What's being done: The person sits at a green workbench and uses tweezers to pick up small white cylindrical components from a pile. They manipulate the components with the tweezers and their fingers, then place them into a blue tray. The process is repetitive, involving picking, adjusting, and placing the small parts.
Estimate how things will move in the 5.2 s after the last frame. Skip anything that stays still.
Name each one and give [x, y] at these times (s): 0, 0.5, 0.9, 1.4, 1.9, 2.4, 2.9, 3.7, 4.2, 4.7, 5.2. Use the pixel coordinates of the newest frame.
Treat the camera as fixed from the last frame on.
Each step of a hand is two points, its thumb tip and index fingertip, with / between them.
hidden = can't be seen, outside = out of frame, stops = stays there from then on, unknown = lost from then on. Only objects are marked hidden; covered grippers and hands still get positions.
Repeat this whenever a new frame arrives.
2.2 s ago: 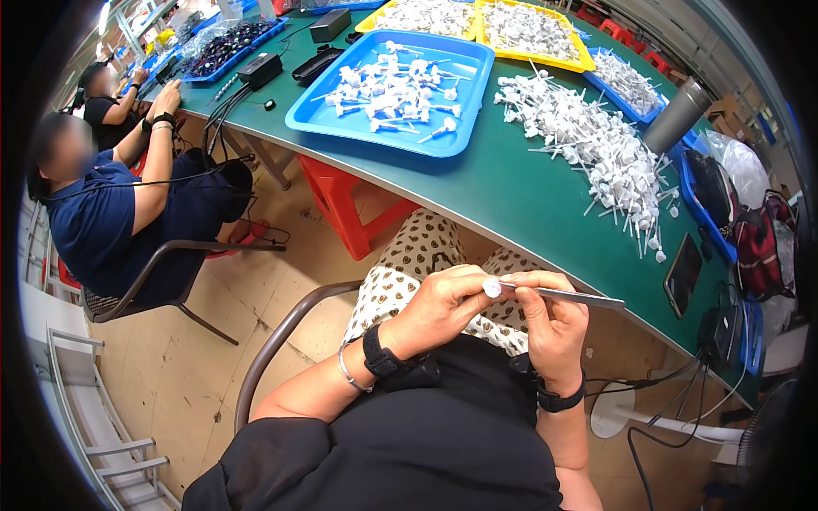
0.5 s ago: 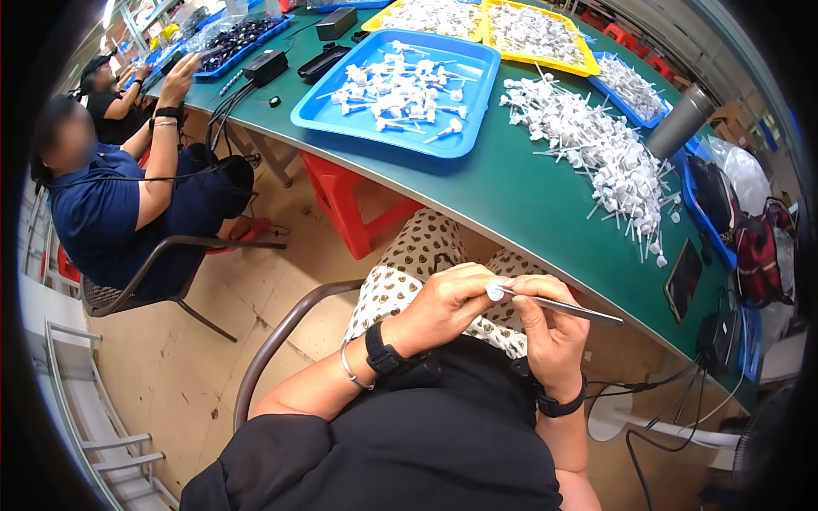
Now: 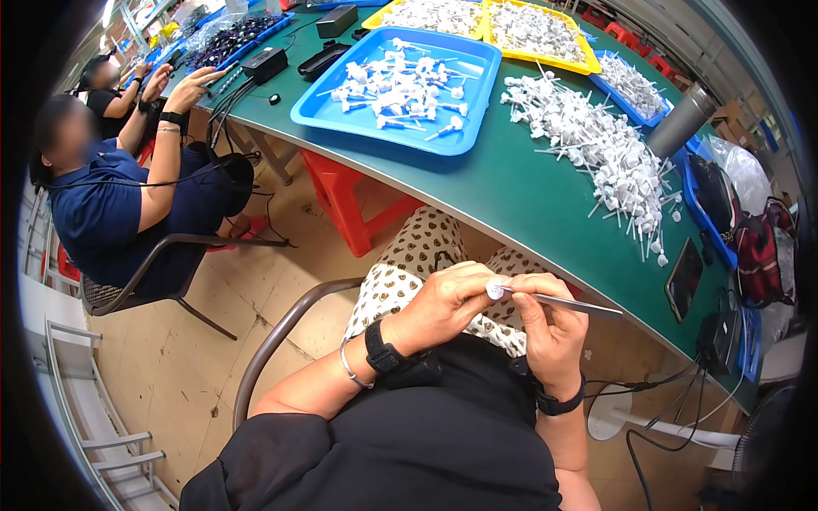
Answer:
metal tweezers: [562, 303] [563, 299] [558, 304] [547, 319] [570, 272] [518, 276] [497, 302] hidden hidden [585, 288] [581, 282]
white plastic component with stem: [495, 290] [495, 290] [494, 293] [492, 293] [477, 264] [488, 264] [479, 279] [497, 293] [490, 287] stops
left hand: [498, 298]/[512, 280] [497, 298]/[511, 283] [498, 301]/[506, 286] [497, 302]/[502, 295] [491, 281]/[507, 273] [492, 276]/[510, 267] [475, 265]/[487, 277] [493, 314]/[501, 295] [490, 300]/[494, 283] [489, 299]/[495, 279] [485, 291]/[491, 272]
right hand: [514, 294]/[517, 285] [515, 293]/[515, 285] [509, 296]/[512, 288] [503, 302]/[506, 294] [544, 273]/[531, 270] [494, 289]/[481, 274] [492, 296]/[494, 289] [487, 297]/[484, 284] [503, 285]/[488, 273] [586, 291]/[539, 284] [568, 276]/[560, 275]

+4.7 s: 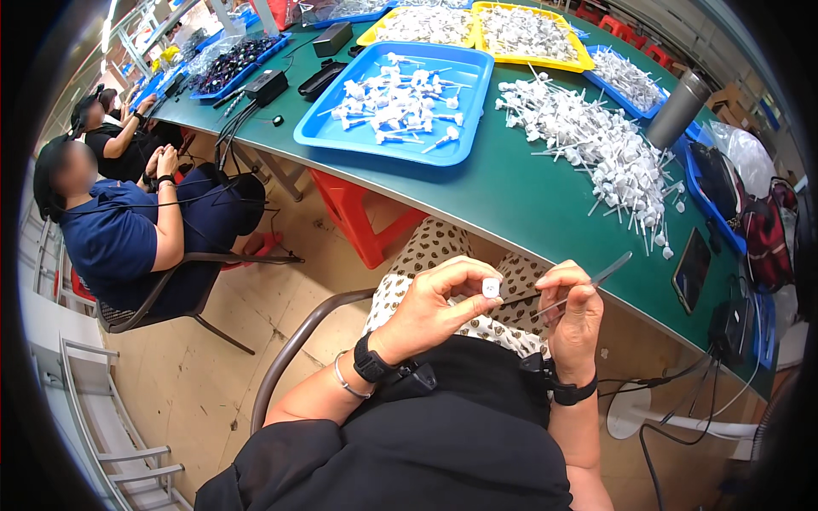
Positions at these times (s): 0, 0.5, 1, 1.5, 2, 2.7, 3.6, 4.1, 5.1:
metal tweezers: [585, 286] [581, 281] [583, 281] [594, 283] [613, 274] [638, 268] [630, 269] [582, 275] [570, 295]
white plastic component with stem: [491, 287] [490, 289] [489, 286] [488, 282] [408, 90] hidden hidden hidden hidden
white plastic component with stem: hidden hidden hidden hidden hidden hidden [545, 206] [533, 275] [504, 288]
left hand: [493, 302]/[498, 283] [489, 295]/[493, 277] [488, 292]/[491, 276] [491, 297]/[491, 281] [421, 109]/[407, 89] [522, 141]/[524, 140] [540, 221]/[550, 212] [533, 291]/[540, 279] [505, 294]/[514, 286]
right hand: [586, 289]/[541, 286] [568, 275]/[561, 275] [562, 276]/[558, 265] [579, 276]/[574, 269] [604, 265]/[592, 254] [616, 270]/[623, 251] [619, 272]/[615, 251] [575, 280]/[566, 259] [530, 292]/[533, 277]

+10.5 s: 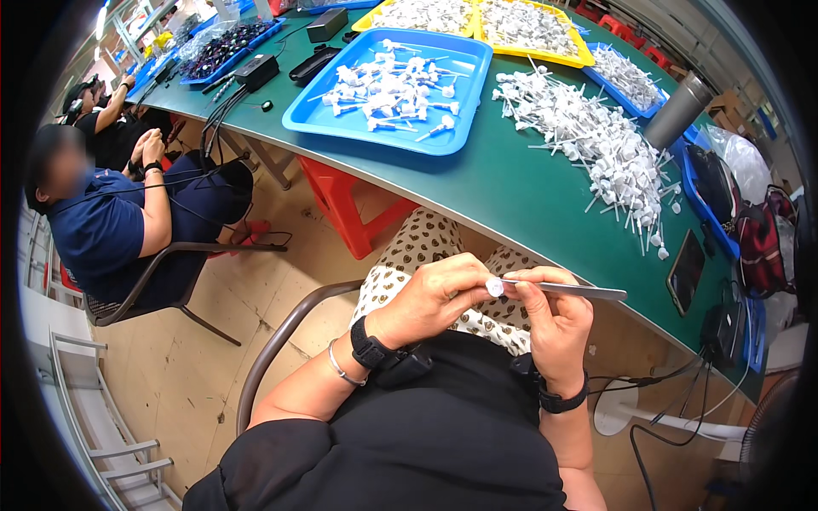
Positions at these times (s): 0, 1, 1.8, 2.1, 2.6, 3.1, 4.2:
metal tweezers: [562, 289] [576, 291] [588, 279] [587, 273] [592, 275] [588, 276] [616, 268]
white plastic component with stem: hidden [494, 283] [500, 239] [502, 233] [503, 233] [488, 240] hidden
right hand: [519, 283]/[518, 276] [536, 286]/[540, 271] [557, 272]/[556, 260] [561, 267]/[559, 257] [566, 267]/[564, 257] [559, 270]/[558, 257] [595, 259]/[589, 251]

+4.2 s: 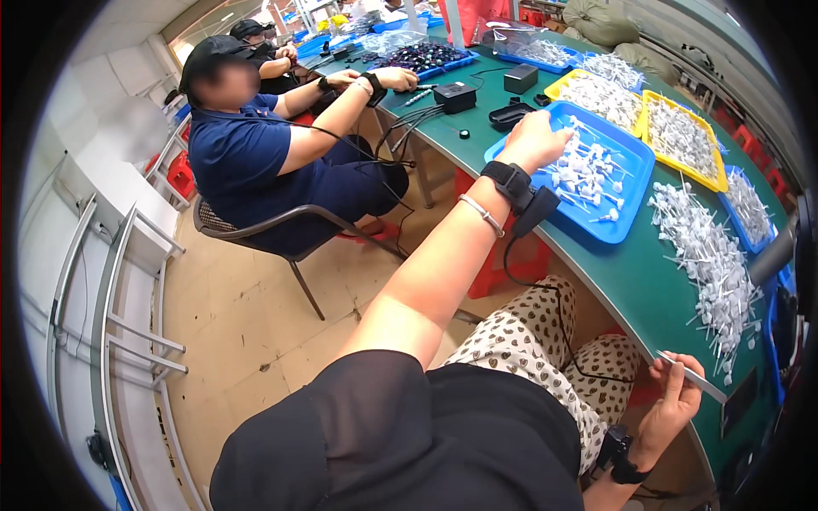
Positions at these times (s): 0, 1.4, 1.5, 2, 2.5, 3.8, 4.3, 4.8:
metal tweezers: [691, 376] [709, 381] [708, 380] [695, 381] [671, 379] [658, 380] stops
white plastic component with stem: hidden hidden hidden [618, 140] [613, 347] [605, 364] stops
left hand: [571, 134]/[548, 123] [678, 214]/[676, 210] [679, 206]/[676, 204] [622, 156]/[624, 164] [607, 360]/[614, 359] [600, 369]/[609, 362] stops
right hand: [680, 364]/[678, 356] [702, 370]/[700, 359] [701, 370]/[699, 359] [685, 368]/[685, 358] [654, 370]/[660, 355] [630, 365]/[631, 359] [629, 365]/[628, 361] [628, 367]/[626, 364]

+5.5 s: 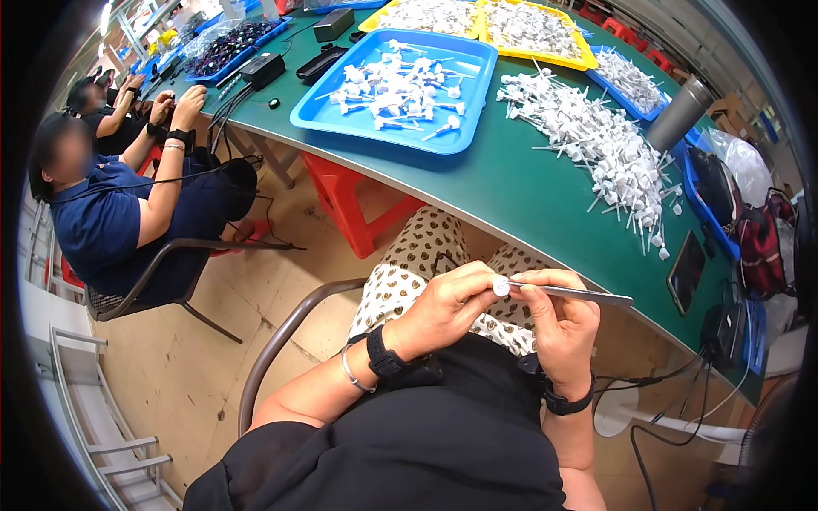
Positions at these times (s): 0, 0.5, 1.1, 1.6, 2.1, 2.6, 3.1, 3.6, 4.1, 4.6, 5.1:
metal tweezers: [570, 293] [567, 289] [568, 287] [563, 291] [568, 293] [566, 291] [554, 303] [599, 277] [648, 276] [658, 277] [635, 276]
white plastic component with stem: [501, 286] [499, 286] [498, 287] [499, 294] [501, 290] [500, 291] [498, 296] [490, 258] hidden hidden hidden
left hand: [500, 292]/[509, 284] [496, 293]/[504, 284] [495, 295]/[503, 284] [497, 299]/[507, 290] [497, 295]/[508, 284] [496, 296]/[507, 285] [496, 303]/[506, 293] [489, 264]/[502, 254] [510, 137]/[510, 122] [538, 155]/[532, 154] [538, 223]/[538, 227]
right hand: [525, 287]/[524, 279] [524, 284]/[521, 275] [525, 281]/[522, 276] [521, 288]/[520, 285] [522, 289]/[523, 280] [519, 289]/[519, 281] [511, 294]/[514, 286] [570, 273]/[572, 258] [628, 267]/[626, 255] [639, 267]/[637, 255] [613, 267]/[611, 255]

